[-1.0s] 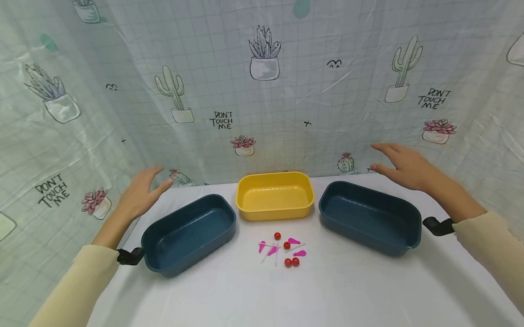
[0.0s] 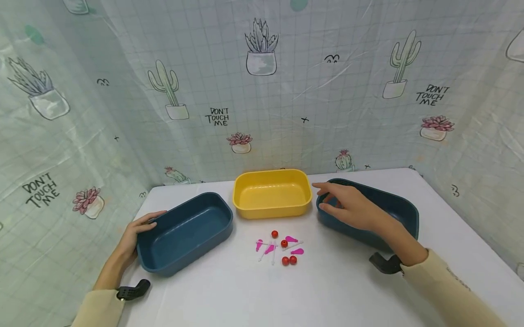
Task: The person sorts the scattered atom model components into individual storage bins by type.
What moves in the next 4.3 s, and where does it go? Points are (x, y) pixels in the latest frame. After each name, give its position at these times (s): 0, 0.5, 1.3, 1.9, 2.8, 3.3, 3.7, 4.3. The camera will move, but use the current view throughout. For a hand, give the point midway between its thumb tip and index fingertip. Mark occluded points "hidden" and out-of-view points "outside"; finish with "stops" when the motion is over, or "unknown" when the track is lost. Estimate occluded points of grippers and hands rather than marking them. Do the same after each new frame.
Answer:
white plastic stick: (293, 245) (293, 245) (293, 245) (293, 247) (291, 238) (287, 229) (271, 213) (240, 205)
right hand: (315, 197) (296, 229) (300, 245) (300, 245) (297, 235) (292, 226) (276, 213) (247, 201)

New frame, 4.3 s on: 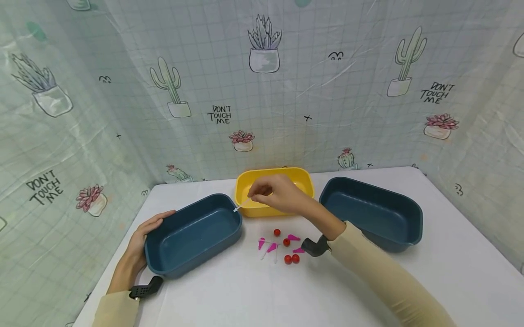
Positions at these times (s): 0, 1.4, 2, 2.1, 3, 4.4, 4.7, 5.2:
white plastic stick: (243, 203) (189, 203) (196, 198) (199, 192) (178, 175) (194, 224) (194, 228) (194, 230)
right hand: (250, 200) (195, 199) (203, 195) (205, 189) (186, 170) (200, 220) (201, 224) (201, 225)

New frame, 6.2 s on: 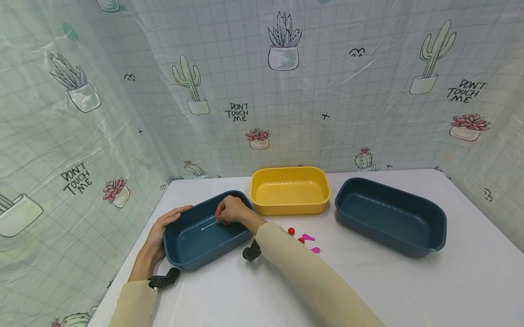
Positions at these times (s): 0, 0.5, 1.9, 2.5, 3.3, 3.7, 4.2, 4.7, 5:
white plastic stick: hidden hidden (290, 251) (290, 251) (290, 250) (289, 250) (286, 247) (283, 238) (276, 229)
right hand: (215, 222) (211, 210) (286, 234) (289, 243) (289, 244) (290, 244) (289, 242) (285, 236) (275, 226)

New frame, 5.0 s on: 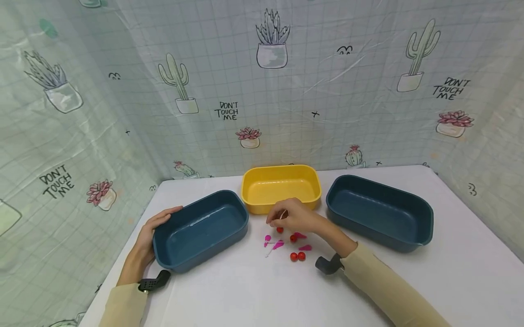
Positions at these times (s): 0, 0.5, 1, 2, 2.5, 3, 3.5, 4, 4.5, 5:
white plastic stick: (267, 229) (242, 214) (222, 207) (198, 213) (197, 218) (199, 222) stops
right hand: (267, 226) (246, 212) (228, 204) (204, 211) (203, 215) (206, 220) stops

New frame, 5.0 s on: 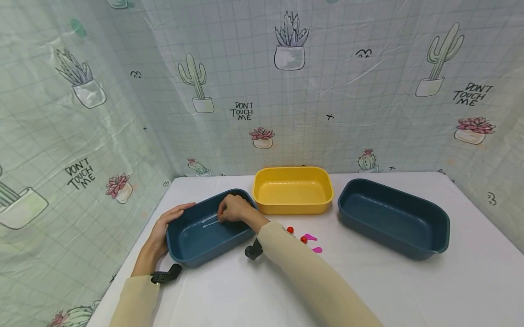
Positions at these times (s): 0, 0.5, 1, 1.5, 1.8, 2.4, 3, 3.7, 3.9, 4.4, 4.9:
right hand: (217, 220) (215, 212) (221, 208) (233, 207) (248, 207) (283, 229) (290, 240) stops

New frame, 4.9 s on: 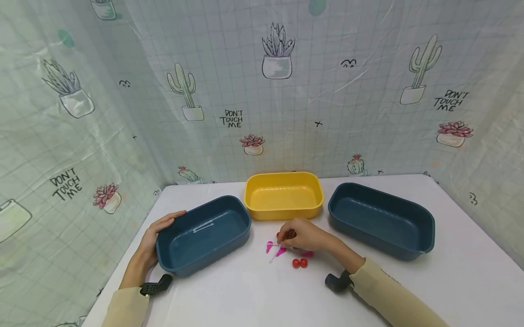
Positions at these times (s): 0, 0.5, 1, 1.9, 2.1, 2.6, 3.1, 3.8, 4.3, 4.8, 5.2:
pair of white plastic sticks: (275, 250) (274, 249) (274, 247) (244, 213) (231, 210) (210, 207) (194, 211) (195, 214) (196, 222) (202, 226) (202, 230)
right hand: (278, 246) (277, 243) (276, 240) (247, 206) (236, 202) (214, 201) (199, 204) (200, 209) (202, 217) (208, 225) (209, 228)

